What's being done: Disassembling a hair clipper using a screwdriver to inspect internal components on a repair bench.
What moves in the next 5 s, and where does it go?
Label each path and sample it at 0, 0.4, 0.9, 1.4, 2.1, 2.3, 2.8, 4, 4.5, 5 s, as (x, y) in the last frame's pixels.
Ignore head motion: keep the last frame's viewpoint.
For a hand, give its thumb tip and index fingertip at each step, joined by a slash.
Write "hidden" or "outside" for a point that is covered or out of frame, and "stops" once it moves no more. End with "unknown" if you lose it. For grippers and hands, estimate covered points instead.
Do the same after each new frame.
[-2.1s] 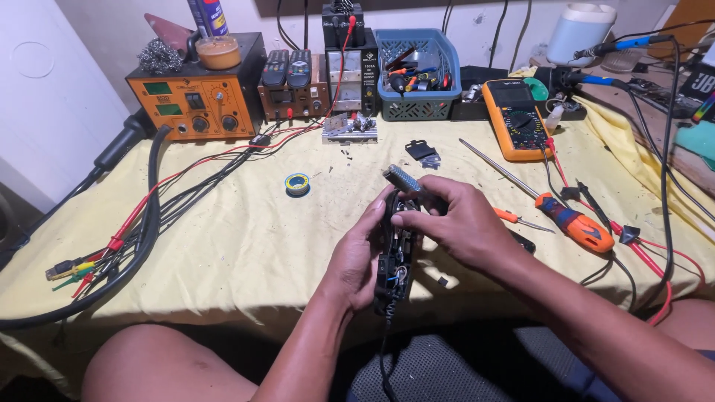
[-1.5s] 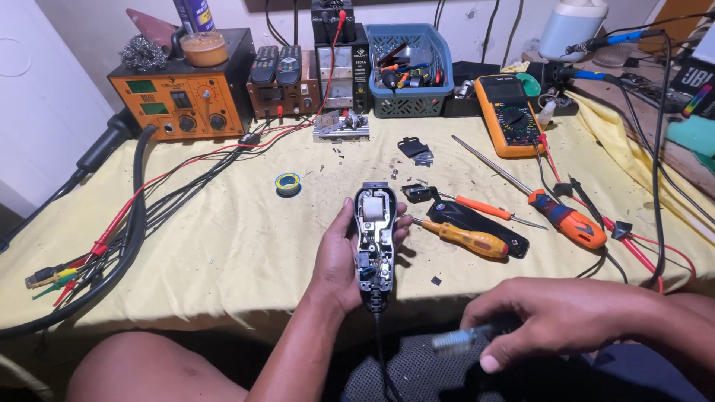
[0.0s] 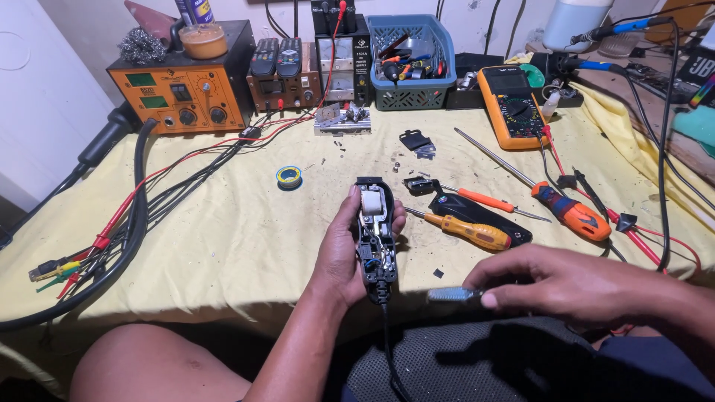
opened black corded hair clipper: (375, 234) (375, 236) (375, 238) (376, 238) (360, 232) (360, 232) (360, 232) (364, 232) stops
translucent blue toothbrush: (508, 296) (567, 202) (536, 197) (533, 207) (485, 177) stops
thin orange double-ended screwdriver: (486, 200) (486, 200) (486, 200) (486, 200) (486, 200) (486, 200) (485, 200) (467, 208) (455, 220) (454, 221)
left hand: (357, 187)/(392, 198) (357, 185)/(389, 194) (385, 218)/(384, 200) (387, 228)/(383, 197) (364, 212)/(379, 194) (362, 208)/(378, 194) (342, 187)/(376, 192) (347, 187)/(381, 194) (351, 191)/(386, 199) (351, 190)/(385, 198)
right hand: (483, 300)/(465, 302) (534, 187)/(530, 178) (504, 189)/(508, 176) (501, 188)/(506, 178) (455, 232)/(447, 213) (453, 224)/(445, 213) (483, 200)/(482, 195) (453, 205)/(436, 213) (435, 212)/(424, 219) (433, 214)/(424, 221)

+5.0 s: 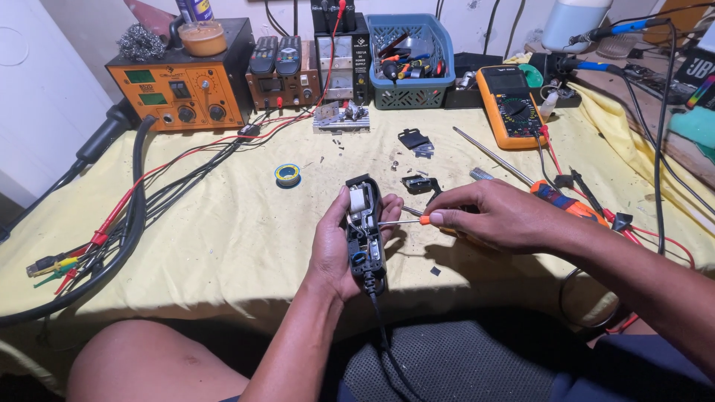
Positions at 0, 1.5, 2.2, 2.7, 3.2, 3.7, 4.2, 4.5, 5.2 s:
opened black corded hair clipper: (364, 232) (373, 233) stops
thin orange double-ended screwdriver: (451, 219) (450, 223) (448, 223) (447, 222) (448, 229) (450, 230) (448, 226) (444, 228) (443, 231)
left hand: (349, 189)/(384, 196) (363, 189)/(391, 204) (366, 189)/(391, 205) (366, 189)/(391, 204) (368, 190)/(394, 204) (371, 192)/(389, 207) (377, 189)/(404, 210) (378, 192)/(399, 209) (379, 193)/(389, 208)
right hand: (431, 213)/(422, 219) (428, 217)/(413, 229) (434, 230)/(414, 219) (432, 225)/(416, 218) (434, 222)/(419, 228) (428, 225)/(424, 242) (432, 221)/(409, 227) (426, 225)/(438, 248) (424, 221)/(418, 237)

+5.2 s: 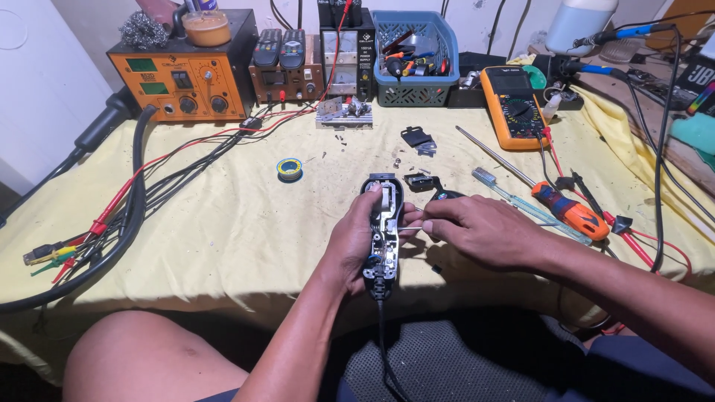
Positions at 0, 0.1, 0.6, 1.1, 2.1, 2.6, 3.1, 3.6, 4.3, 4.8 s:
thin orange double-ended screwdriver: (461, 228) (462, 229) (463, 229) (464, 220) (453, 215) (456, 216) (460, 210) (457, 202) stops
left hand: (384, 189)/(394, 205) (384, 189)/(393, 205) (383, 186)/(387, 200) (378, 186)/(399, 203) (364, 184)/(396, 197) stops
right hand: (429, 219)/(422, 235) (429, 217)/(425, 238) (428, 221)/(438, 240) (431, 227)/(409, 221) (423, 211)/(411, 230) (424, 217)/(410, 233) (426, 223)/(410, 222) (429, 221)/(423, 221) stops

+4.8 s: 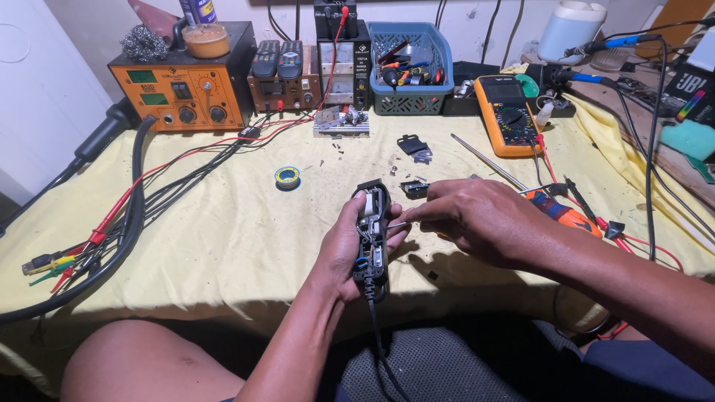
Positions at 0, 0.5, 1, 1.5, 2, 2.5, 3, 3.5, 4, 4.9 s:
thin orange double-ended screwdriver: (456, 209) (455, 227) (454, 217) (455, 226) (455, 229) (490, 197) (486, 203) (484, 207) stops
left hand: (364, 191)/(393, 206) (369, 195)/(397, 211) (366, 191)/(395, 206) (370, 191)/(401, 209) (373, 191)/(401, 209) (358, 187)/(390, 206) (347, 194)/(382, 201) (350, 189)/(392, 193) (353, 185)/(390, 192) (361, 179)/(391, 188)
right hand: (425, 223)/(414, 226) (422, 221)/(408, 232) (423, 226)/(411, 223) (416, 222)/(419, 240) (421, 221)/(424, 241) (468, 188)/(458, 207) (477, 200)/(467, 188) (472, 195)/(464, 188) (476, 194)/(466, 194) (478, 196)/(468, 194)

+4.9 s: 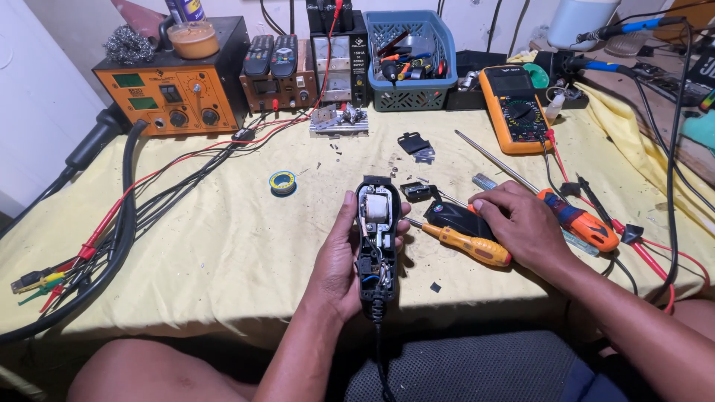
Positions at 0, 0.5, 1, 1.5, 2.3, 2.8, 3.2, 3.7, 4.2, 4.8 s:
opened black corded hair clipper: (377, 243) (370, 243) (367, 244) (372, 244) (374, 241) (368, 242) (364, 244) (362, 245) (367, 242) (368, 242)
left hand: (354, 190)/(388, 198) (346, 191)/(386, 199) (346, 194)/(390, 201) (349, 192)/(387, 198) (352, 197)/(384, 205) (343, 193)/(380, 199) (341, 196)/(387, 203) (338, 200)/(387, 203) (341, 192)/(378, 198) (345, 197)/(379, 206)

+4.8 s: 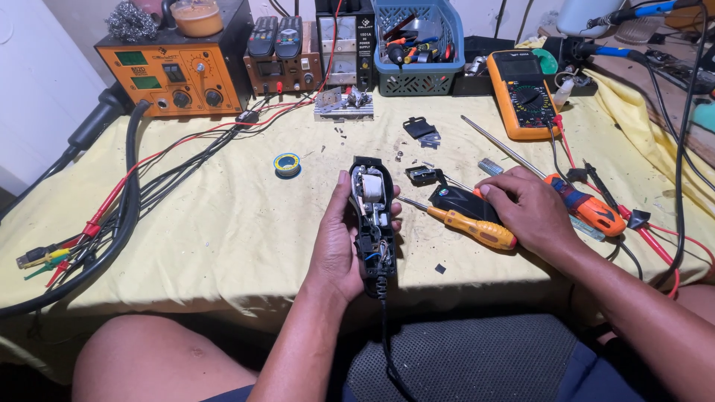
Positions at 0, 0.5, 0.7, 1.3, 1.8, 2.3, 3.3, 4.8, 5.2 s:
opened black corded hair clipper: (373, 223) (371, 222) (373, 223) (373, 223) (349, 224) (361, 224) (354, 219) stops
left hand: (351, 177)/(385, 187) (349, 173)/(384, 180) (348, 172)/(383, 180) (351, 179)/(385, 187) (320, 182)/(373, 177) (329, 186)/(374, 193) (310, 180)/(373, 186) (308, 181)/(359, 181) (314, 176)/(379, 189)
right hand: (488, 187)/(478, 184) (487, 185)/(478, 184) (488, 185)/(478, 184) (489, 186)/(478, 184) (491, 187)/(480, 185) (490, 187)/(480, 185) (374, 291)/(389, 299) (380, 276)/(393, 301) (380, 280)/(397, 313)

